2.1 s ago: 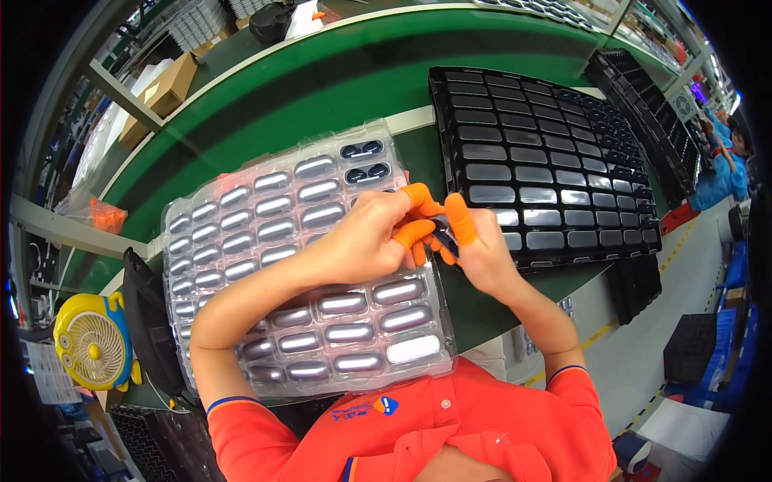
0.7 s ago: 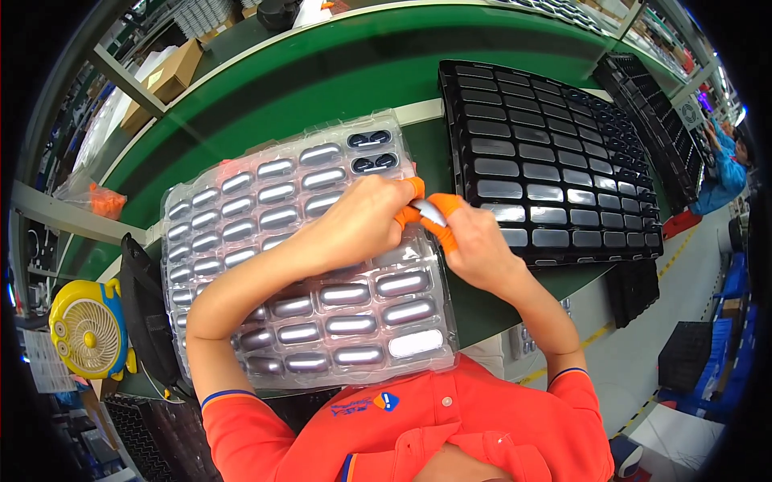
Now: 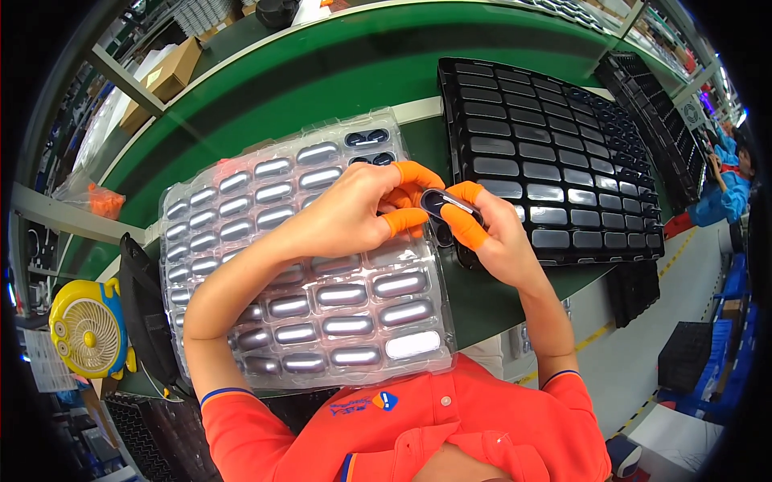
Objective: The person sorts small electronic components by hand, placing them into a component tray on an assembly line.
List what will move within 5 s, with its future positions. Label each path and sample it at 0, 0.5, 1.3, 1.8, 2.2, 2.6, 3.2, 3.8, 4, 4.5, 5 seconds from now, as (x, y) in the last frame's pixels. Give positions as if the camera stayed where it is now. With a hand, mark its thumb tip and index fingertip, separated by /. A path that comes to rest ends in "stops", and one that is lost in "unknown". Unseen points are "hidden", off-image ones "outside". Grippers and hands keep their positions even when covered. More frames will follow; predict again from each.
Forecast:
silver oval case with black insert: (450, 206) (438, 209) (459, 218) (461, 257) (480, 234) (449, 187) (403, 243) (396, 249) stops
silver oval case shell: (399, 284) (399, 284) (399, 284) (399, 284) (399, 284) (399, 284) (399, 284) (425, 204) (438, 162) (429, 189) (425, 193)
black oval insert: hidden hidden hidden hidden hidden hidden hidden (536, 96) (497, 142) (459, 176) (465, 184)
left hand: (421, 216)/(435, 191) (417, 207)/(425, 193) (437, 213)/(446, 208) (453, 260)/(457, 261) (453, 237)/(469, 224) (422, 183)/(431, 156) (397, 247)/(408, 234) (395, 266)/(415, 224) (421, 177)/(443, 142) (416, 194)/(433, 161) (407, 180)/(426, 161)
right hand: (446, 211)/(442, 206) (438, 214)/(437, 200) (463, 197)/(463, 187) (470, 236)/(470, 227) (497, 220)/(485, 202) (471, 206)/(466, 183) (589, 92)/(584, 77) (536, 108)/(539, 81) (498, 148)/(497, 103) (461, 187)/(460, 139) (464, 193)/(468, 146)

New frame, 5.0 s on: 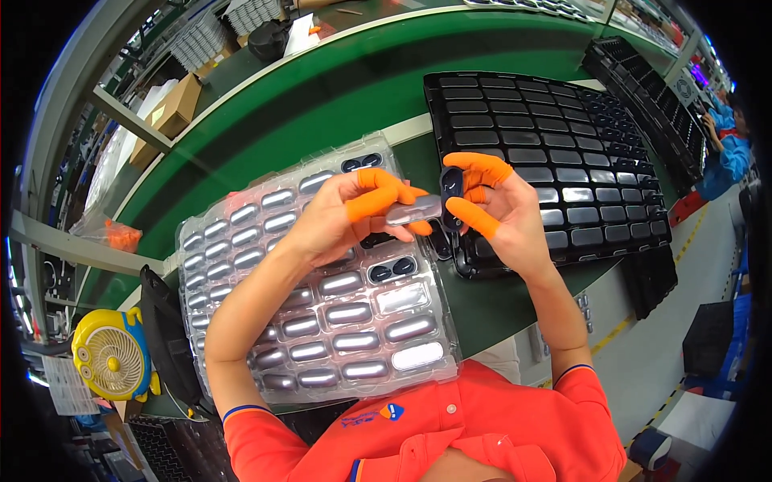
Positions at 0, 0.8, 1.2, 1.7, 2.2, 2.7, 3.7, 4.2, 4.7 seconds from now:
silver oval case shell: (414, 211) (416, 211) (419, 217) (422, 220) (413, 222) (433, 215) (450, 253) (434, 255) (437, 252)
black oval insert: (451, 198) (426, 204) (423, 211) (424, 214) (429, 211) (432, 209) (450, 252) hidden hidden
left hand: (394, 200)/(413, 180) (415, 230)/(421, 187) (419, 232)/(426, 186) (409, 224)/(415, 193) (404, 227)/(407, 211) (412, 220)/(418, 204) (423, 237)/(433, 215) (427, 254)/(427, 240) (420, 253)/(428, 234)
right hand: (451, 206)/(450, 161) (448, 214)/(449, 190) (446, 219)/(447, 198) (440, 224)/(441, 203) (433, 222)/(428, 205) (446, 207)/(443, 194) (457, 208)/(426, 246) (431, 225)/(422, 262) (431, 217)/(425, 255)

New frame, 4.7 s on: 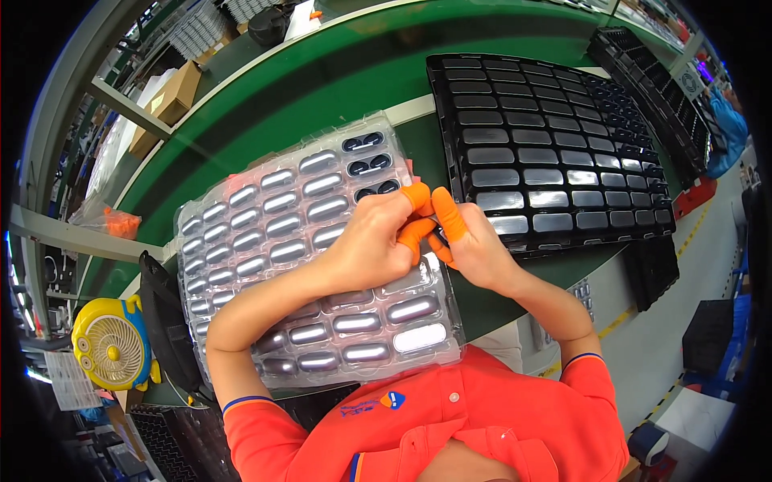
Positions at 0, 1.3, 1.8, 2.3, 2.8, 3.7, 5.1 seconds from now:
silver oval case shell: (439, 231) (434, 199) (444, 193) (426, 200) (442, 188) (444, 213) (404, 275)
black oval insert: hidden hidden (442, 195) (441, 193) (439, 190) (442, 215) (404, 275)
left hand: (422, 232)/(430, 213) (407, 206)/(414, 192) (418, 201)/(431, 178) (409, 209)/(414, 192) (413, 197)/(426, 169) (420, 218)/(433, 187) (391, 309)/(403, 295)
right hand: (433, 195)/(427, 236) (434, 213)/(428, 193) (446, 201)/(439, 187) (436, 210)/(429, 191) (440, 196)/(434, 180) (446, 228)/(439, 203) (622, 159)/(625, 145)

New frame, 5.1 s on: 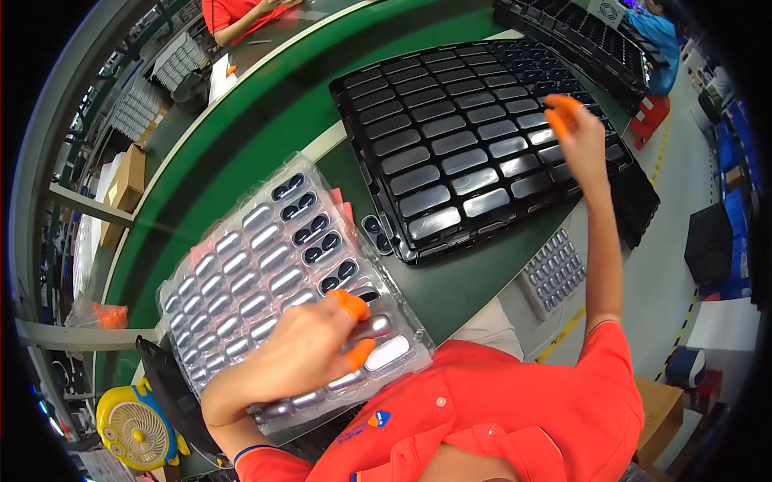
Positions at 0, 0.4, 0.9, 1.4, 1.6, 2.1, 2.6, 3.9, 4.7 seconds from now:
silver oval case shell: (373, 327) (367, 232) (380, 234) (372, 233) (372, 237) (366, 233) (364, 241) (392, 220) (369, 238)
black oval insert: hidden hidden (385, 198) (362, 226) (361, 232) (361, 242) hidden (385, 222) (366, 238)
left hand: (349, 334)/(356, 319) (353, 249)/(361, 208) (365, 252)/(369, 210) (359, 244)/(355, 201) (364, 254)/(364, 215) (355, 248)/(350, 230) (356, 244)/(353, 230) (347, 231)/(350, 204) (383, 259)/(373, 221)
right hand: (552, 113)/(550, 98) (553, 104)/(549, 91) (413, 186)/(406, 170) (394, 218)/(396, 203) (392, 226)/(396, 210) (384, 251)/(398, 204) (375, 246)/(368, 219) (411, 195)/(383, 198) (398, 227)/(383, 198)

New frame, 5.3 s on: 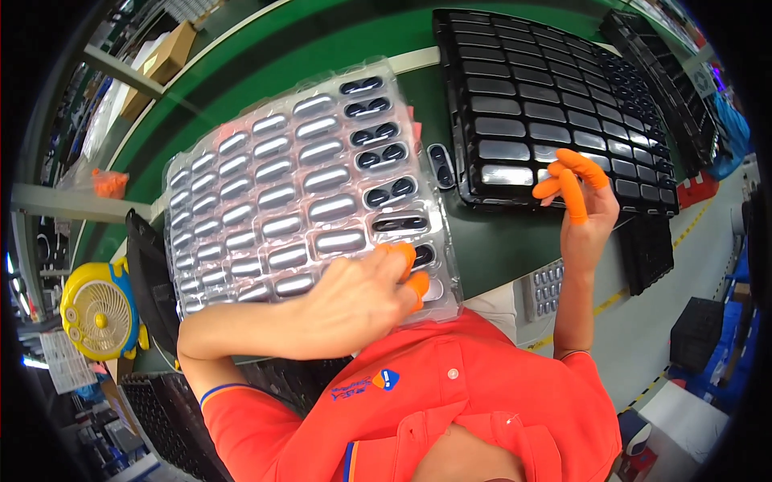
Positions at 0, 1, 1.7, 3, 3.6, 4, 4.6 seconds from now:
silver oval case shell: (425, 290) (463, 183) (471, 164) (459, 157) (446, 164) (445, 177) (457, 170)
black oval insert: hidden (582, 120) (481, 149) (458, 163) (443, 170) (448, 171) (456, 172)
left hand: (401, 306)/(409, 281) (450, 182)/(470, 145) (450, 183)/(466, 138) (445, 173)/(450, 142) (440, 183)/(445, 154) (448, 193)/(441, 172) (439, 160)/(450, 151)
right hand: (558, 175)/(556, 154) (585, 111)/(583, 99) (497, 158)/(502, 131) (468, 173)/(475, 134) (456, 178)/(458, 145) (462, 173)/(465, 152) (460, 171)/(470, 142)

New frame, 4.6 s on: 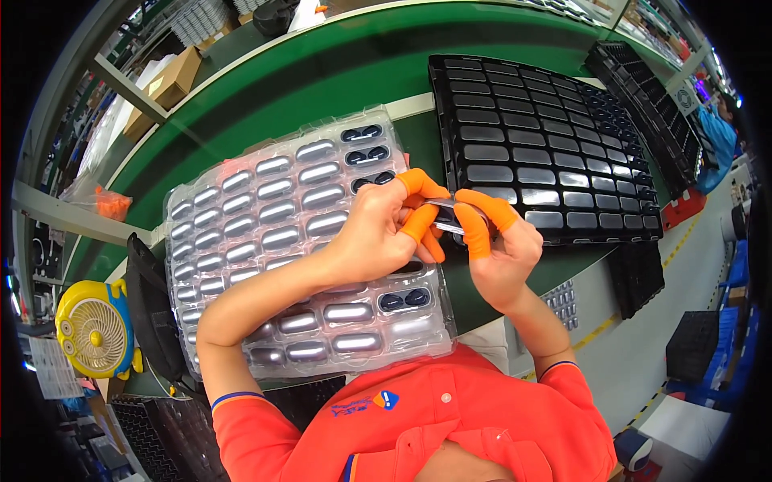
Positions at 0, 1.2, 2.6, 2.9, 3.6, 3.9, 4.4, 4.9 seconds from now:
silver oval case shell: (454, 217) (468, 260) (414, 336) stops
black oval insert: (452, 218) (468, 260) (414, 336) stops
silver oval case shell: (316, 151) (316, 151) (316, 151) (316, 151) (318, 151) (322, 125) (450, 209) (448, 183)
black oval insert: hidden hidden hidden hidden hidden hidden (504, 169) (454, 174)
left hand: (437, 207)/(447, 198) (450, 281)/(459, 232) unknown
right hand: (456, 217)/(466, 190) (480, 272)/(483, 223) (625, 243)/(622, 234) (628, 243)/(627, 232) (651, 213)/(657, 202) (643, 205)/(649, 203) (506, 160)/(506, 139) (474, 182)/(481, 164)

